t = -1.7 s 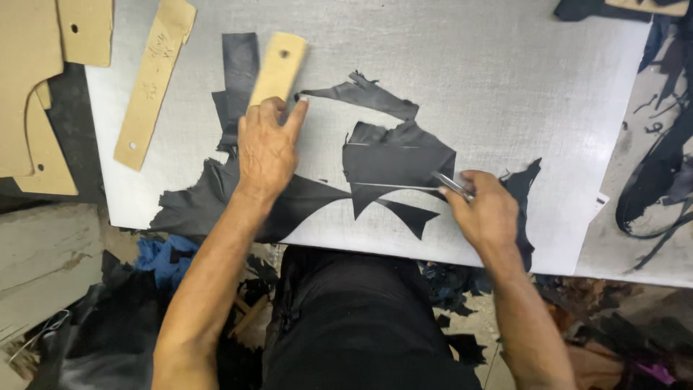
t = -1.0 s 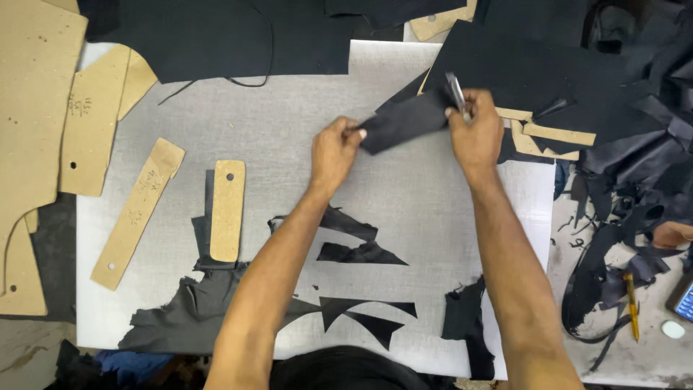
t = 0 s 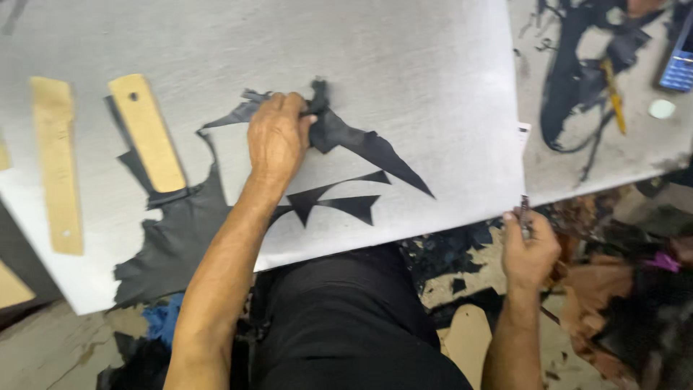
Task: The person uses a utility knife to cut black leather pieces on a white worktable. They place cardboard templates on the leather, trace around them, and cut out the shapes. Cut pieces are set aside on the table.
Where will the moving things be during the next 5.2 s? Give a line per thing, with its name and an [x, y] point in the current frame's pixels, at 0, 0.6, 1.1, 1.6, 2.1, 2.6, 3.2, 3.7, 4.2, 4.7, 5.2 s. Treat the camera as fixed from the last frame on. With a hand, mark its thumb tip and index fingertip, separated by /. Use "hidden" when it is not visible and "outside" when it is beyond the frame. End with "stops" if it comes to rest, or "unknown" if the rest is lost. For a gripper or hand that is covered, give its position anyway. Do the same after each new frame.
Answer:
metal utility knife: [525, 217] [321, 149] [337, 254] [283, 312] [426, 161] [545, 110] [421, 167] [399, 105] [410, 95] outside hidden
large ragged black leather piece: [179, 244] [190, 285] [223, 272] [131, 266] [278, 141] [254, 148] [284, 157] [310, 166] [307, 140] [276, 150] [276, 150]
left hand: [318, 120]/[304, 109] [322, 274]/[346, 264] [210, 293]/[206, 279] [212, 290]/[201, 287] [224, 172]/[198, 146] [196, 228]/[181, 229] [222, 260]/[214, 256] [242, 145]/[227, 139] [301, 150]/[261, 104] [425, 204]/[428, 145] [419, 189]/[416, 125]
right hand: [501, 209]/[509, 206] [325, 174]/[343, 163] [339, 261]/[344, 251] [281, 287]/[276, 274] [427, 159]/[439, 146] [512, 136]/[533, 130] [419, 186]/[436, 179] [395, 118]/[412, 107] [409, 103]/[423, 105] outside unknown

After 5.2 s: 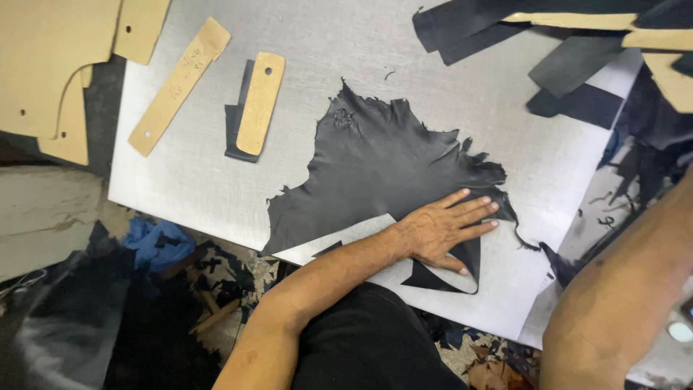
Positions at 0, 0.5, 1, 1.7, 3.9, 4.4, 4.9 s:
metal utility knife: hidden hidden hidden [513, 237] [514, 293] [662, 366] [651, 347]
wide tapered cardboard template: hidden hidden outside [419, 174] [588, 291] stops
left hand: [467, 274]/[494, 223] [414, 204]/[429, 154] [381, 144]/[393, 104] [359, 153]/[371, 131] unknown

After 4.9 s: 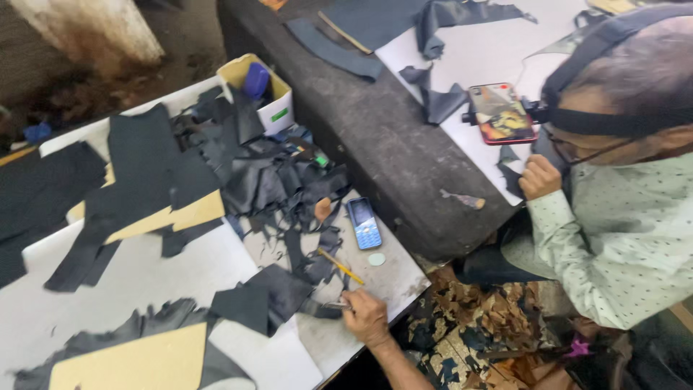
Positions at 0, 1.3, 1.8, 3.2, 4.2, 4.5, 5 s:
metal utility knife: [338, 305] [217, 303] outside [90, 366] [235, 353] outside outside
wide tapered cardboard template: [132, 363] [130, 382] [139, 388] stops
left hand: [269, 387]/[253, 363] outside/[128, 367] outside/[125, 370] outside/[111, 372] [198, 389]/[212, 340] outside/[217, 346] [130, 375]/[130, 366]
right hand: [345, 299]/[346, 294] [215, 304]/[221, 299] [226, 386]/[216, 366] [119, 369]/[101, 357] [238, 371]/[241, 346] outside outside

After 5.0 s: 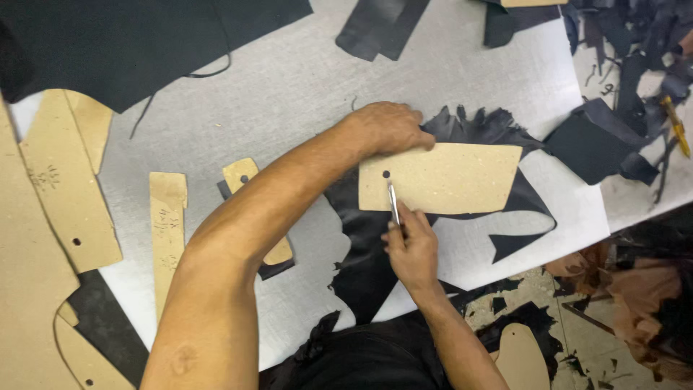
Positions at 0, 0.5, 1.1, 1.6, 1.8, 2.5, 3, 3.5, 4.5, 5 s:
metal utility knife: [394, 205] [351, 188] [371, 198] [442, 199] [481, 197] [496, 161] [590, 189] [634, 76] [547, 102] [479, 178]
wide tapered cardboard template: [439, 178] [439, 178] [439, 178] [439, 178] [439, 178] [352, 80] [304, 94] stops
wide tapered black leather panel: hidden hidden hidden hidden hidden [439, 166] [508, 201] [442, 205] [445, 144] [399, 194]
angular black leather offcut: [593, 141] [593, 141] [593, 141] [593, 141] [593, 141] [593, 141] [593, 141] [675, 19] hidden hidden
left hand: [422, 146]/[407, 133] [401, 153]/[421, 158] [384, 150]/[431, 150] [369, 149]/[418, 148] [366, 150]/[421, 145] [348, 134]/[318, 87] [474, 210]/[482, 173] [390, 224]/[396, 212] [361, 167]/[358, 163] [336, 236]/[336, 220]
right hand: [392, 220]/[394, 196] [353, 201]/[354, 179] [394, 217]/[376, 197] [473, 214]/[447, 194] [521, 213]/[492, 194] [499, 164]/[506, 160] [591, 195]/[601, 181] [652, 75]/[655, 75] [527, 118]/[521, 112] [464, 189]/[477, 185]

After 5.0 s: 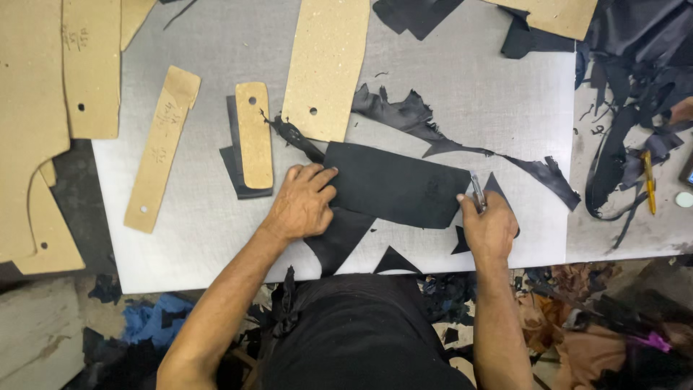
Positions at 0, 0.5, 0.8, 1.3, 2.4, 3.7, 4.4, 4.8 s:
metal utility knife: [478, 193] [531, 177] outside [486, 91] hidden hidden [479, 195] [495, 187]
wide tapered cardboard template: [326, 60] [326, 60] [326, 60] [358, 42] hidden hidden hidden hidden
large ragged black leather piece: [338, 233] [338, 233] [338, 233] [338, 233] [338, 233] [606, 28] [397, 170] [397, 170]
wide tapered black leather panel: [398, 186] [446, 167] outside outside hidden hidden hidden hidden
left hand: [327, 206]/[332, 192] [382, 172]/[394, 161] outside [353, 52]/outside [432, 282]/[434, 272] [454, 10]/[447, 33] [407, 223]/[390, 174] [405, 234]/[404, 182]
right hand: [461, 200]/[474, 199] [512, 136]/[524, 128] outside [468, 89]/[465, 81] [511, 389]/[517, 387] unknown

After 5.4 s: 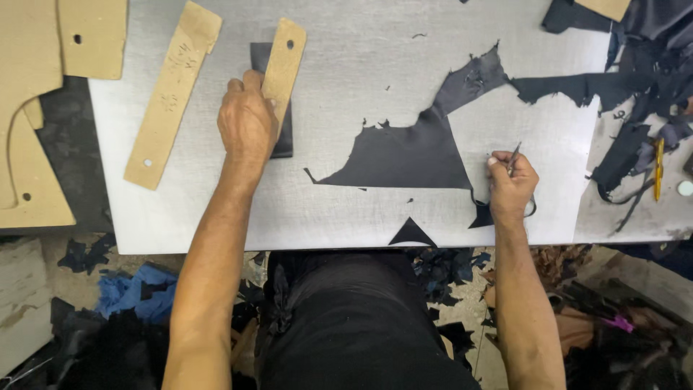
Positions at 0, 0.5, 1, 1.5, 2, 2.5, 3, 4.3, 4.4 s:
metal utility knife: [513, 160] [505, 151] [488, 152] [356, 137] [485, 152] [454, 149] [451, 212] [365, 213] [374, 208]
small rounded cardboard template: [279, 76] [404, 179] [395, 153] [402, 153] stops
left hand: [274, 100]/[259, 78] [408, 219]/[402, 181] [414, 214]/[402, 165] [415, 213]/[399, 175] [425, 211]/[412, 168] [426, 177]/[442, 139] [408, 172]/[436, 150] [405, 151]/[417, 153] [399, 155]/[418, 156]
right hand: [489, 156]/[491, 153] [482, 154]/[484, 151] [488, 163]/[480, 141] [388, 153]/[372, 131] [501, 165]/[488, 148] [457, 171]/[462, 152] [450, 228]/[455, 208] [372, 226]/[370, 204] [389, 226]/[383, 207]

